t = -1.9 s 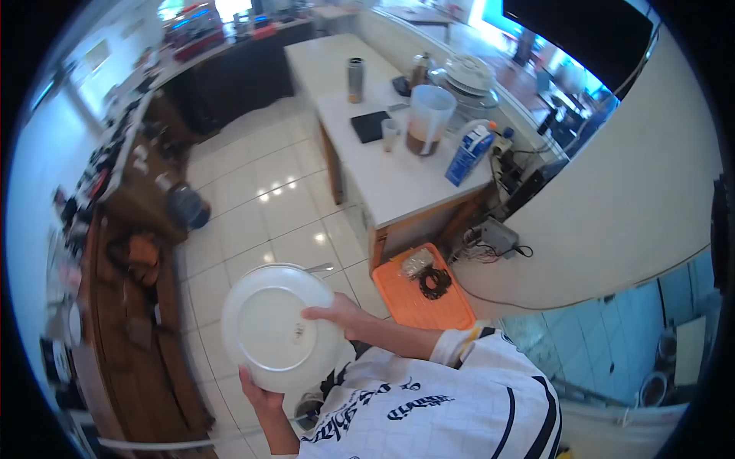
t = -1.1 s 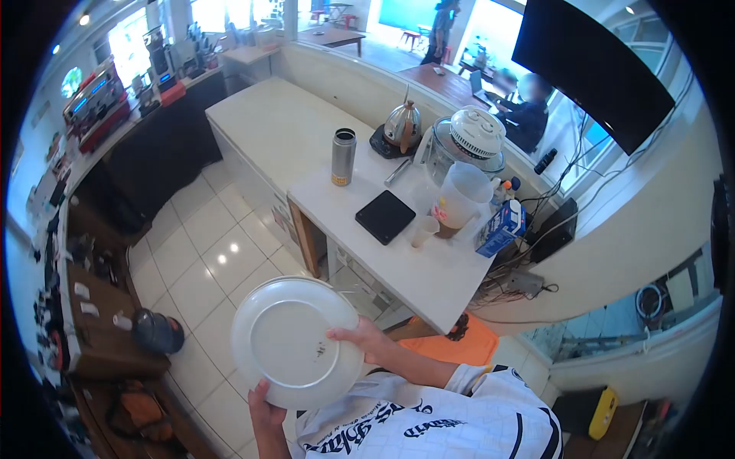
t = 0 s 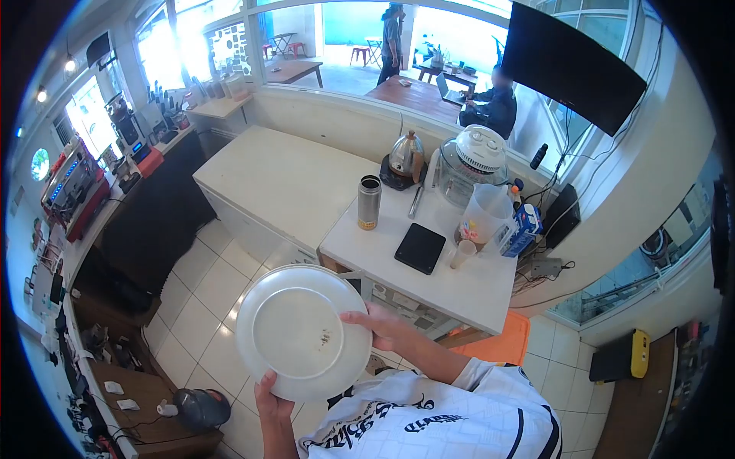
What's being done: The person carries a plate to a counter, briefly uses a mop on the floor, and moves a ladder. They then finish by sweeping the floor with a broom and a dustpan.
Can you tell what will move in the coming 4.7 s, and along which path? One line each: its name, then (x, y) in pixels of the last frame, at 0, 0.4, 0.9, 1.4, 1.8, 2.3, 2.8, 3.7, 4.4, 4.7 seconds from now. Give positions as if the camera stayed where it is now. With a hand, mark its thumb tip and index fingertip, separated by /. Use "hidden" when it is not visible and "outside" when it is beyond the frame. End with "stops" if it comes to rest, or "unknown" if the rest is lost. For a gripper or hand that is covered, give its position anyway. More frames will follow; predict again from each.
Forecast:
large cream plate: (303, 333) (303, 336) (297, 335) (297, 259) (318, 220) (279, 208) outside hidden hidden hidden
left hand: (271, 374)/(274, 353) (271, 376)/(276, 356) (263, 370)/(270, 350) (241, 298)/(253, 273) (254, 246)/(267, 224) (213, 249)/(227, 225) unknown
right hand: (343, 318)/(333, 307) (341, 323)/(334, 310) (334, 319)/(331, 306) (353, 228)/(343, 225) (386, 184)/(369, 185) (326, 156)/(313, 165) outside unknown

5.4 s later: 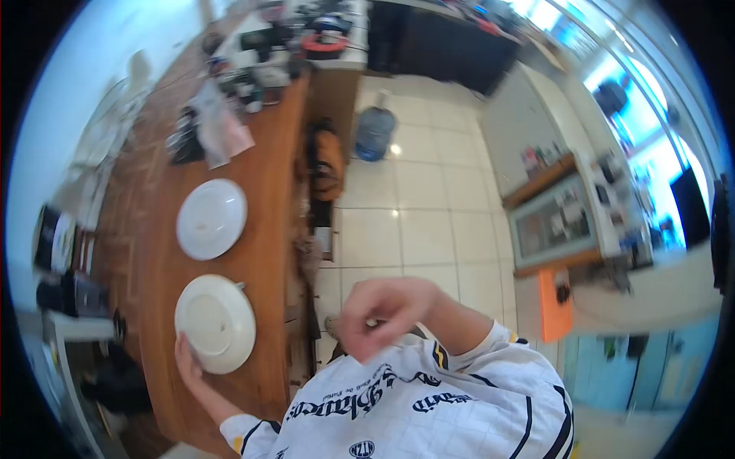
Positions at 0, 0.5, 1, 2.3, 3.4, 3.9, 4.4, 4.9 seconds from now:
mop with silver pole and blue grip: (300, 453) (300, 453) (300, 453) (300, 453) (300, 453) (300, 453) (312, 388) (586, 428)
left hand: (185, 334)/(186, 330) (209, 332)/(206, 333) (313, 222)/(296, 218) (677, 336)/(676, 336) (581, 457)/(579, 457) outside outside outside
right hand: (347, 334)/(350, 338) (609, 282)/(608, 278) (648, 248)/(648, 247) (516, 401)/(512, 399) (539, 363)/(541, 362) (462, 421)/(458, 414) (352, 446)/(351, 437) outside

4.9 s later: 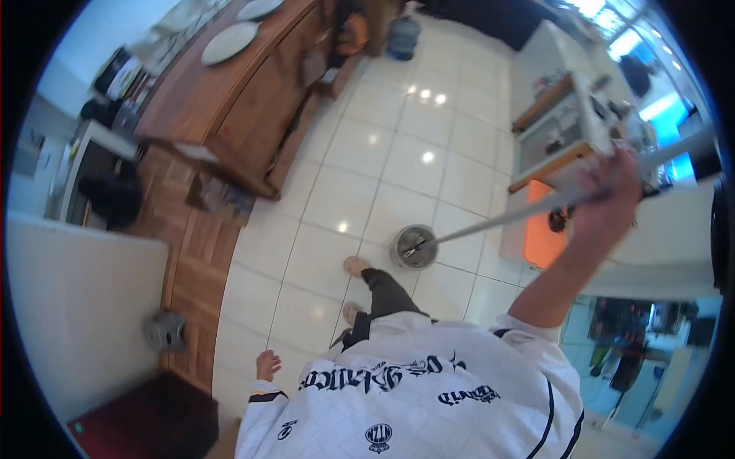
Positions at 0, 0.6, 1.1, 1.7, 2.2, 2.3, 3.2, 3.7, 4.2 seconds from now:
mop with silver pole and blue grip: (551, 203) (571, 393) (611, 256) (567, 196) (530, 194) (532, 179) (552, 189) (430, 185) (287, 272)
left hand: (271, 350)/(273, 350) (519, 352)/(530, 334) (559, 260)/(550, 260) (533, 238)/(523, 239) (513, 229)/(514, 210) (509, 223)/(507, 205) (526, 205)/(519, 212) (352, 153)/outside (53, 272)/(51, 274)

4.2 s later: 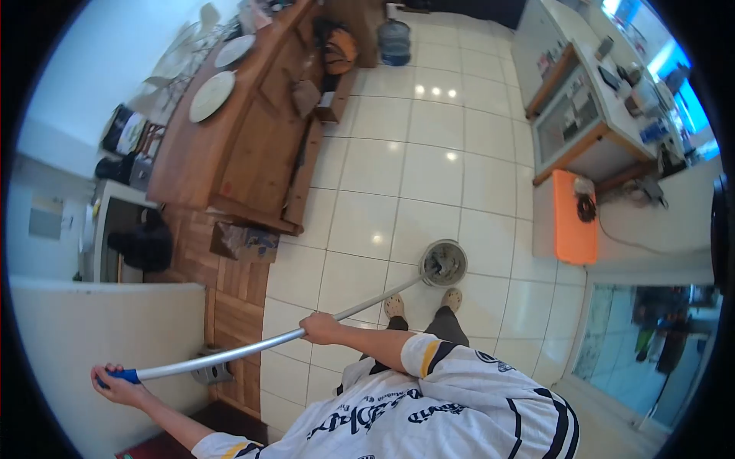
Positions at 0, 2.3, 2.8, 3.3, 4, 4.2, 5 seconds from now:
mop with silver pole and blue grip: (293, 335) (645, 336) (633, 345) (619, 354) (660, 357) (661, 357) (684, 374)
small grey bucket: (443, 263) (603, 341) (603, 341) (611, 342) (631, 352) (635, 350) (661, 346)
white-framed glass door: (649, 344) (688, 365) (684, 344) (684, 344) (684, 344) (684, 344) hidden
right hand: (302, 334)/(310, 331) (655, 406)/(651, 408) unknown

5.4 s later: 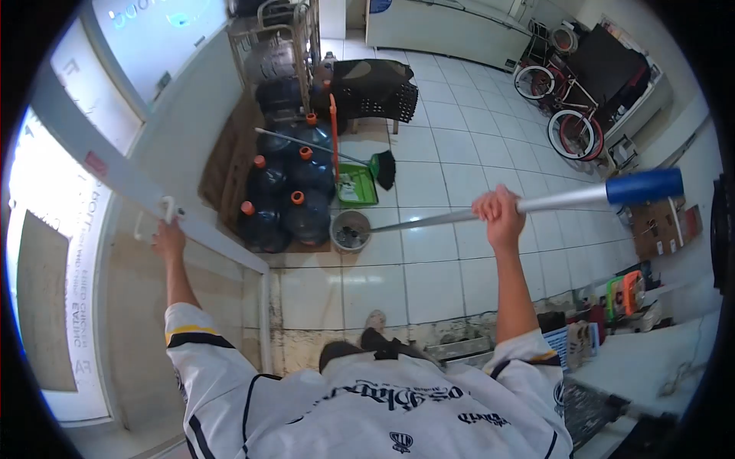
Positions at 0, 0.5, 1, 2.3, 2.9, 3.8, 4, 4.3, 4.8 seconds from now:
mop with silver pole and blue grip: (482, 213) (374, 98) (326, 104) (398, 84) (394, 105) (465, 106) (505, 135) (564, 189) (581, 276)
small grey bucket: (350, 231) (351, 231) (351, 231) (351, 231) (351, 231) (494, 201) (538, 222) (595, 228) (507, 299)
white-framed glass door: (126, 293) (165, 280) (326, 381) outside (413, 424) stops
left hand: (178, 222)/(165, 223) (234, 191)/(215, 207) (326, 230)/(308, 254) outside (403, 113)/(399, 120) (454, 104)/(451, 109) (483, 133)/(483, 137) (539, 194)/(537, 197) (608, 238)/(607, 245)
right hand: (499, 184)/(497, 210) (357, 76)/(361, 91) (320, 87)/(336, 92) (394, 46)/(402, 56) outside/(458, 0) (461, 0)/outside (511, 23)/(498, 31) (599, 90)/(591, 99) (645, 218)/(641, 228)

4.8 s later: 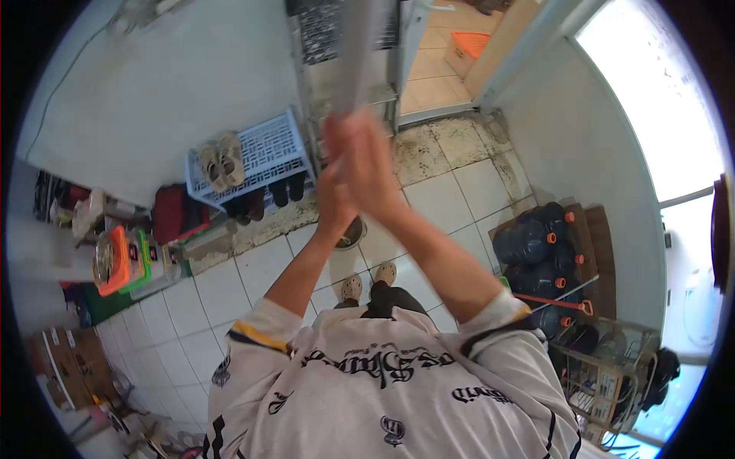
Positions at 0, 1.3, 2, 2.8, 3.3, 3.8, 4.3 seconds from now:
mop with silver pole and blue grip: (348, 161) (285, 147) (202, 153) (202, 142) (179, 138) (179, 138) hidden
paint-spattered folding stepladder: (339, 40) (339, 40) (339, 40) (339, 40) (343, 31) (356, 41) (514, 63)
left hand: (365, 167)/(358, 160) (307, 123)/(300, 148) (206, 121)/(207, 139) (221, 107)/(200, 110) (295, 23)/(288, 27) (302, 40)/(304, 45) (470, 9)/(461, 16)
right hand: (340, 123)/(331, 125) (460, 265)/(457, 272) (433, 238)/(434, 245) (422, 134)/(426, 138) outside outside/(443, 4) (604, 75)/(601, 82)

